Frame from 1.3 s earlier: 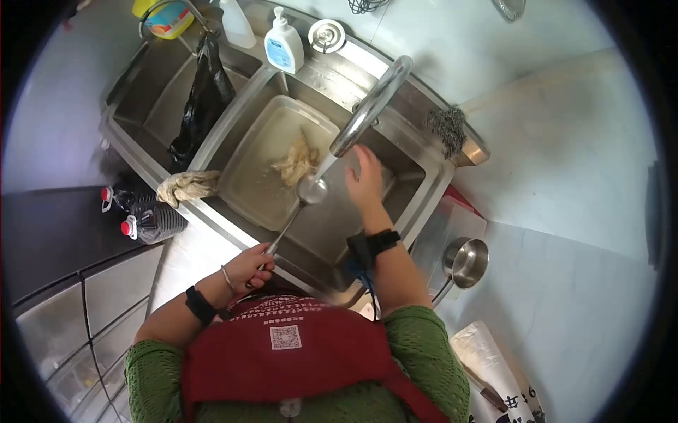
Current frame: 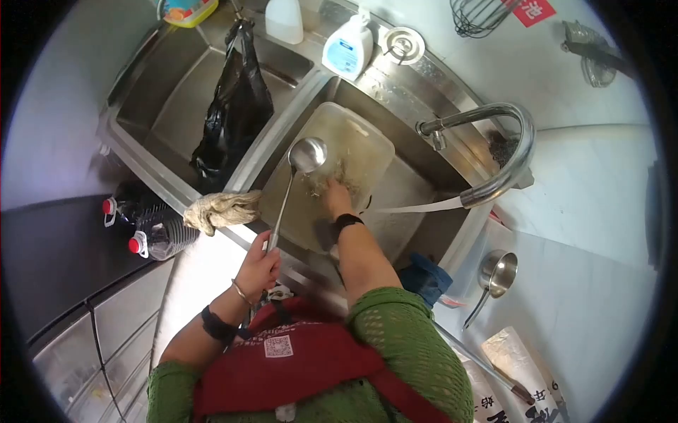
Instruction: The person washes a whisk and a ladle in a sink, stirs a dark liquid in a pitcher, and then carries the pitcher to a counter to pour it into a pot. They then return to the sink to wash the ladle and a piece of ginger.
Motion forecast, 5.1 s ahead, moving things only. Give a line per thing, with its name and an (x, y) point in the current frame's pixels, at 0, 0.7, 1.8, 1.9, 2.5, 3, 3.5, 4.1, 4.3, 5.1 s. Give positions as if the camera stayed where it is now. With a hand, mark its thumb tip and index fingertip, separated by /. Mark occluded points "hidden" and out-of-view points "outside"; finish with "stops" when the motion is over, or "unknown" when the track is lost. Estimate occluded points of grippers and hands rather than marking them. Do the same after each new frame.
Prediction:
long-handled steel ladle: (290, 188) (316, 201) (305, 222) (304, 222) (302, 218) (308, 235) (316, 249) (365, 218) (390, 218) (381, 239)
wet brownish dishcloth: (329, 183) (328, 170) (350, 183) (350, 182) (364, 231) (330, 191) (343, 206) (352, 231) (371, 244) (375, 223)
left hand: (278, 252)/(275, 235) (304, 257)/(299, 230) (285, 288)/(284, 260) (280, 284)/(280, 257) (274, 276)/(273, 265) (273, 292)/(270, 276) (266, 296)/(263, 284) (313, 273)/(314, 258) (336, 266)/(340, 250) (351, 272)/(350, 278)
right hand: (332, 191)/(331, 182) (324, 174)/(334, 160) (327, 200)/(321, 195) (326, 202)/(322, 199) (364, 232)/(366, 219) (325, 190)/(330, 178) (346, 192)/(338, 198) (375, 211)/(358, 211) (370, 235)/(364, 236) (374, 211)/(369, 217)

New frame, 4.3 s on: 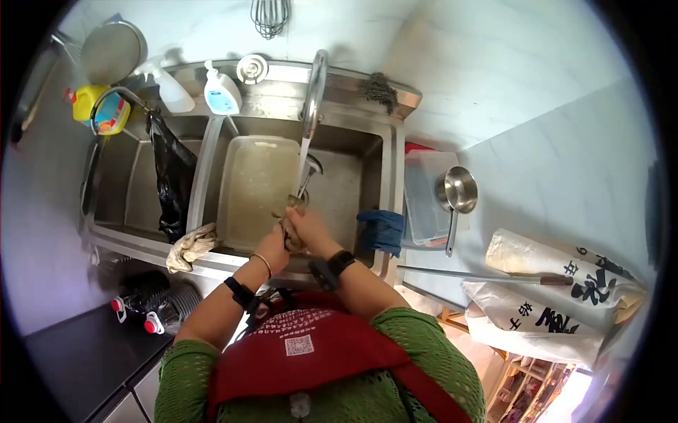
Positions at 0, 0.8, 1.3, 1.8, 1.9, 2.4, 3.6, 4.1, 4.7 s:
long-handled steel ladle: (304, 190) (300, 206) (299, 206) (296, 220) (299, 218) (304, 205) (307, 201) (289, 206) (285, 223)
wet brownish dishcloth: (295, 215) (301, 202) (316, 190) (317, 185) (318, 184) (317, 192) (308, 232) (330, 234) (330, 234)
left hand: (284, 247)/(280, 233) (290, 242)/(294, 249) (285, 238)/(294, 244) (295, 263)/(291, 263) (297, 264)/(292, 264) (304, 255)/(301, 251) (292, 240)/(283, 220) (270, 243)/(257, 223) (266, 266)/(253, 247)
right hand: (289, 208)/(291, 213) (295, 194)/(298, 201) (312, 188)/(320, 186) (311, 209)/(305, 205) (312, 206)/(306, 201) (322, 178)/(329, 182) (306, 238)/(306, 231) (316, 129)/(318, 119) (351, 122)/(331, 129)

